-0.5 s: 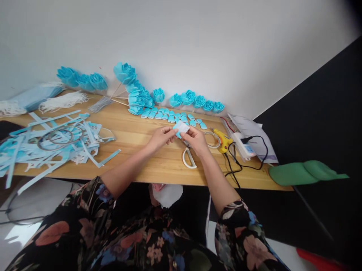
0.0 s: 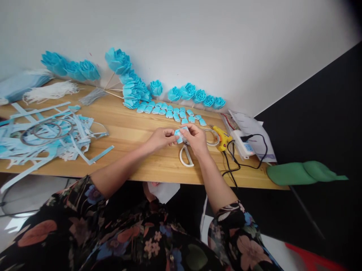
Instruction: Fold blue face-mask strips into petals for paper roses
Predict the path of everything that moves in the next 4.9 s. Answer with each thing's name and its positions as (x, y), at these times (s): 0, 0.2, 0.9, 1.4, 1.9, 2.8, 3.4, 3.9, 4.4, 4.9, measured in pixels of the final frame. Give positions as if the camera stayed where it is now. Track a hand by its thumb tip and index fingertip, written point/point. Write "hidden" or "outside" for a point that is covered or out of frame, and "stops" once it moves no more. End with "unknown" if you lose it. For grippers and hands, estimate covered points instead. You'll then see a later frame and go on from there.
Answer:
left hand: (180, 137)/(175, 141) (181, 136)/(176, 141) (179, 132)/(174, 139) (177, 133)/(174, 139) (180, 133)/(174, 140) (177, 129)/(174, 134) (175, 128)/(173, 135) (177, 131)/(175, 137) stops

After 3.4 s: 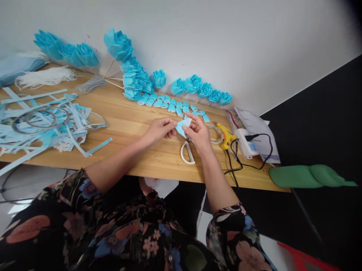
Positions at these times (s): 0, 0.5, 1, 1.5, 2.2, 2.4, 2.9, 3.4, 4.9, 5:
right hand: (181, 127)/(184, 114) (181, 127)/(181, 118) (183, 127)/(180, 124) (185, 124)/(182, 122) (182, 126)/(182, 124) (184, 127)/(181, 124) (185, 128)/(179, 125) (178, 131)/(176, 129) (182, 126)/(183, 115) (181, 127)/(182, 115)

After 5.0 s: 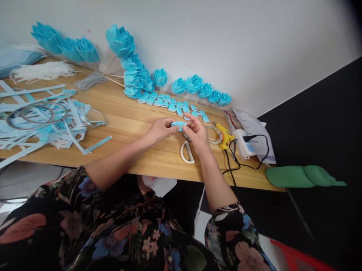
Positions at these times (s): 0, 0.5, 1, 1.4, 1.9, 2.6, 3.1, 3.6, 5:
blue face-mask piece (petal): (179, 125) (177, 124) (170, 112) (172, 115) (177, 123) (178, 126) (178, 125) (178, 125) (183, 121)
left hand: (180, 127)/(176, 130) (176, 123)/(174, 125) (170, 114)/(168, 117) (172, 115)/(170, 119) (176, 123)/(175, 127) (179, 126)/(176, 129) (179, 125)/(176, 130) (178, 126)/(176, 129) (184, 128)/(179, 130)
right hand: (182, 126)/(183, 114) (189, 121)/(190, 111) (184, 130)/(182, 128) (188, 126)/(185, 128) (195, 124)/(191, 124) (188, 126)/(183, 125) (184, 128)/(180, 126) (187, 127)/(183, 125) (183, 125)/(186, 115)

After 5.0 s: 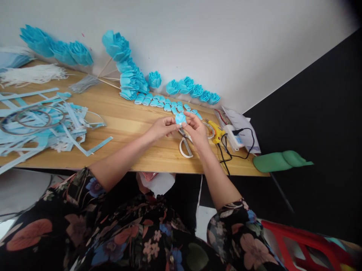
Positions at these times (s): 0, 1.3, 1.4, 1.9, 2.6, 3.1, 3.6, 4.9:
blue face-mask piece (petal): (180, 119) (173, 115) (174, 116) (176, 122) (177, 125) (175, 123) (173, 123) (176, 124)
left hand: (181, 126)/(177, 128) (174, 115)/(171, 120) (174, 116)/(172, 121) (174, 121)/(173, 125) (175, 123)/(175, 128) (173, 121)/(174, 125) (172, 120)/(174, 124) (177, 128)/(174, 131)
right hand: (181, 123)/(182, 114) (179, 124)/(177, 126) (179, 124)/(178, 126) (188, 119)/(184, 121) (185, 122)/(181, 122) (180, 124)/(177, 124) (179, 125)/(174, 122) (182, 121)/(181, 113)

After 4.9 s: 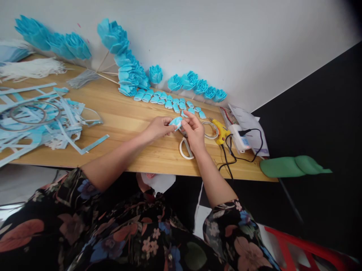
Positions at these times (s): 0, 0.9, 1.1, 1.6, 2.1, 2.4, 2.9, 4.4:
right hand: (183, 120)/(182, 111) (179, 122)/(179, 112) (178, 123)/(179, 112) (180, 123)/(178, 122) (178, 124)/(176, 126) (180, 123)/(178, 126) (179, 124)/(176, 126) (180, 122)/(180, 117)

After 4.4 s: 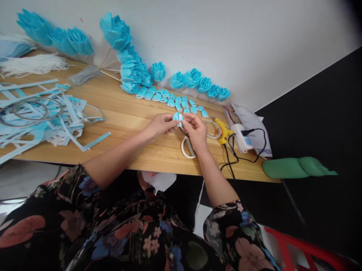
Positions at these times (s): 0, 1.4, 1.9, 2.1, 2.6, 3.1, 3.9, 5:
right hand: (182, 121)/(183, 115) (180, 123)/(181, 113) (183, 121)/(185, 111) (183, 121)/(185, 111) (182, 122)/(183, 111) (184, 120)/(183, 122) (180, 123)/(179, 125) (186, 117)/(186, 114)

